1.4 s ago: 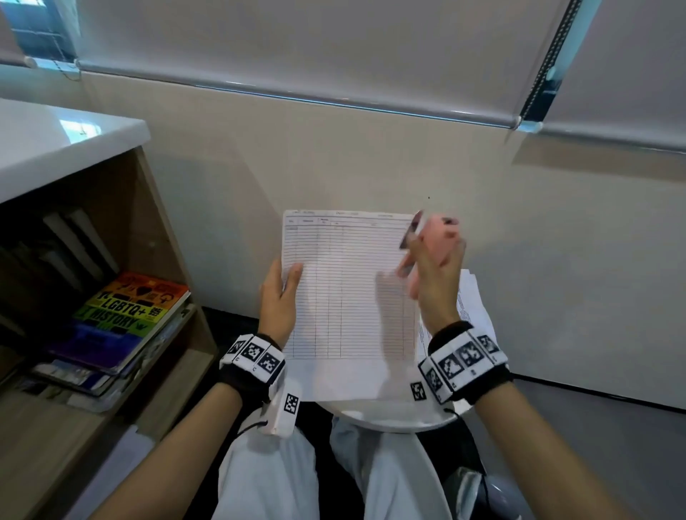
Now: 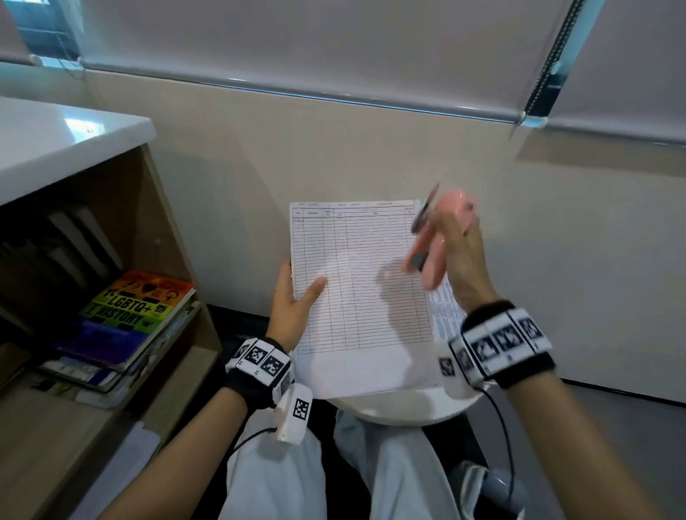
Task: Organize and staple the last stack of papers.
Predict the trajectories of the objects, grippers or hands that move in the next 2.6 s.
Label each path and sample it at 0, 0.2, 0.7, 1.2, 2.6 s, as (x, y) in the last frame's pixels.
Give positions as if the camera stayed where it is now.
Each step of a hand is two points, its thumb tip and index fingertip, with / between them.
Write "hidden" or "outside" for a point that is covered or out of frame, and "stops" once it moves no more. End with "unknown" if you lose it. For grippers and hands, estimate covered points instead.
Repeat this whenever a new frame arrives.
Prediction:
pink stapler: (442, 234) (452, 326) (481, 323) (456, 353) (445, 330)
set of printed table forms: (362, 297) (394, 304) (438, 318) (411, 346) (361, 323)
left hand: (322, 277)/(311, 253) (359, 278)/(346, 259) (414, 320)/(385, 302) (391, 323)/(368, 319) (323, 303)/(314, 298)
right hand: (428, 204)/(433, 208) (437, 306)/(434, 322) (466, 302)/(489, 315) (441, 333)/(442, 345) (430, 316)/(434, 325)

